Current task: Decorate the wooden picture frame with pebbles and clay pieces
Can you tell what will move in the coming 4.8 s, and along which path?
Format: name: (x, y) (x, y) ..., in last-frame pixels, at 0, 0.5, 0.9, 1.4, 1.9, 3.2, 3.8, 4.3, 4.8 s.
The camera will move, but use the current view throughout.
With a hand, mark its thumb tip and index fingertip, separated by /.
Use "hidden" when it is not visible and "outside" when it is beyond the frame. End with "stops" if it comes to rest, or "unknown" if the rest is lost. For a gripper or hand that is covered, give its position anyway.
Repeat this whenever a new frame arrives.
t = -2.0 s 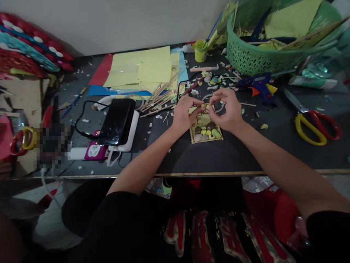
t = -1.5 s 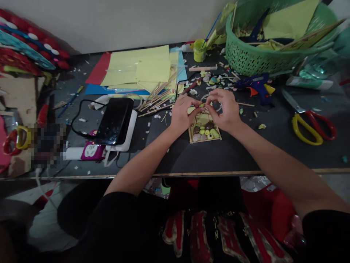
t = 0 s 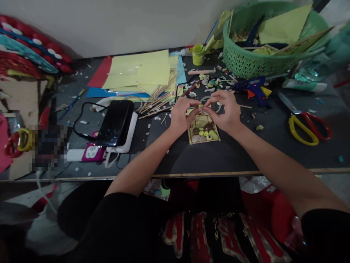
right hand: (205, 110)/(208, 98) (207, 111)/(207, 100) (206, 111)/(207, 108) (208, 113)/(208, 108) (219, 104)/(215, 95) (203, 109)/(205, 111) stops

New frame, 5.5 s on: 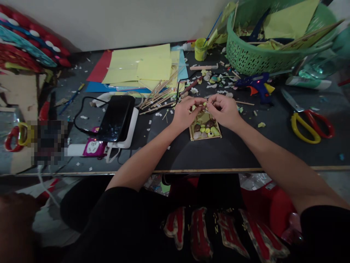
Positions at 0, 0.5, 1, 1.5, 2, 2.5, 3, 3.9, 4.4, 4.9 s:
left hand: (204, 106)/(205, 102) (207, 108)/(206, 104) (206, 107)/(204, 102) (205, 106)/(203, 102) (203, 105)/(203, 102) (204, 105)/(202, 101) (202, 102)/(202, 98) (204, 107)/(201, 104) (201, 106)/(201, 100) (202, 107)/(199, 104)
right hand: (206, 105)/(208, 107) (209, 108)/(209, 108) (206, 103)/(208, 107) (206, 104)/(208, 107) (206, 105)/(207, 107) (207, 103)/(208, 104) (214, 94)/(213, 106) (203, 107)/(200, 103) (205, 105)/(204, 99) (203, 107)/(201, 101)

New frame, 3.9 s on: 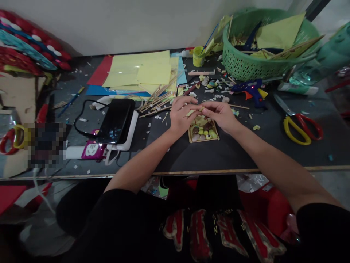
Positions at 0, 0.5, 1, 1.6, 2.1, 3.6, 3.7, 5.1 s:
small yellow clay piece: (201, 108) (205, 105) (202, 107) (202, 107) (201, 108) (206, 103) (205, 103) (202, 123)
left hand: (202, 110)/(199, 108) (199, 109)/(200, 104) (200, 110)/(197, 108) (200, 110)/(197, 108) (198, 110)/(195, 111) (193, 104)/(195, 102) (185, 100)/(187, 89) (194, 100)/(194, 103)
right hand: (202, 111)/(198, 107) (203, 109)/(202, 103) (201, 111)/(199, 105) (202, 110)/(199, 105) (202, 111)/(199, 106) (205, 105)/(203, 100) (206, 105)/(203, 101) (202, 126)/(201, 124)

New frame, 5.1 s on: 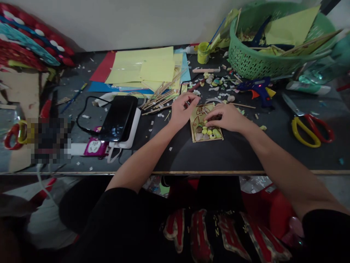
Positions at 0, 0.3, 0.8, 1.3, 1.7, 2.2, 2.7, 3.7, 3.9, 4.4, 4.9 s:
left hand: (199, 98)/(198, 102) (201, 101)/(200, 104) (201, 101)/(200, 104) (200, 102)/(201, 104) (202, 103)/(202, 105) (202, 103)/(202, 105) (202, 102)/(201, 105) (207, 129)/(207, 127) (207, 128)/(208, 127) (208, 128)/(209, 127) (209, 125)/(207, 128)
right hand: (205, 125)/(205, 123) (204, 125)/(206, 124) (204, 121)/(203, 123) (205, 123)/(204, 125) (207, 123)/(206, 128) (205, 126)/(206, 129) (205, 126)/(206, 129) (212, 110)/(207, 110) (209, 111)/(205, 112) stops

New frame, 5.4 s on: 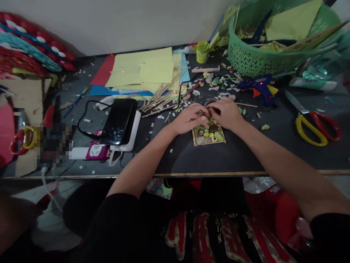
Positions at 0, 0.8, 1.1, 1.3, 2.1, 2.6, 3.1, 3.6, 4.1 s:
wooden picture frame with pebbles: (208, 128) (208, 128) (208, 125) (207, 122) (205, 113) stops
left hand: (207, 119)/(208, 128) (210, 138)/(210, 122) (210, 150)/(218, 127) (210, 141)/(215, 123) (216, 135)/(221, 121) (215, 131)/(219, 123) (215, 130)/(215, 123) (214, 132)/(213, 126) (214, 130)/(213, 127)
right hand: (211, 109)/(206, 111) (212, 109)/(209, 109) (216, 118)/(216, 118) (214, 117)/(215, 116) (216, 101)/(215, 99) stops

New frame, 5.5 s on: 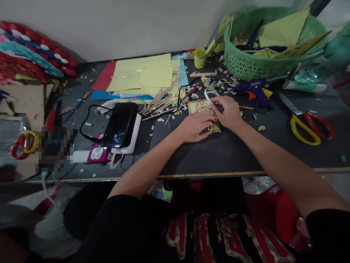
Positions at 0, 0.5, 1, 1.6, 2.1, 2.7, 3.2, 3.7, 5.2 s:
left hand: (212, 132)/(212, 130) (213, 129)/(212, 130) (205, 113)/(203, 104) (199, 112)/(208, 101) (201, 110)/(201, 100) (204, 114)/(206, 112) (204, 114)/(204, 112) (205, 118)/(207, 115) (201, 108)/(201, 105)
right hand: (211, 106)/(211, 104) (211, 106)/(211, 105) (209, 109)/(209, 109) (208, 112)/(205, 110) (208, 112)/(206, 113) (208, 113)/(208, 118) (208, 113)/(207, 117) (211, 116)/(211, 122) (207, 109)/(209, 112)

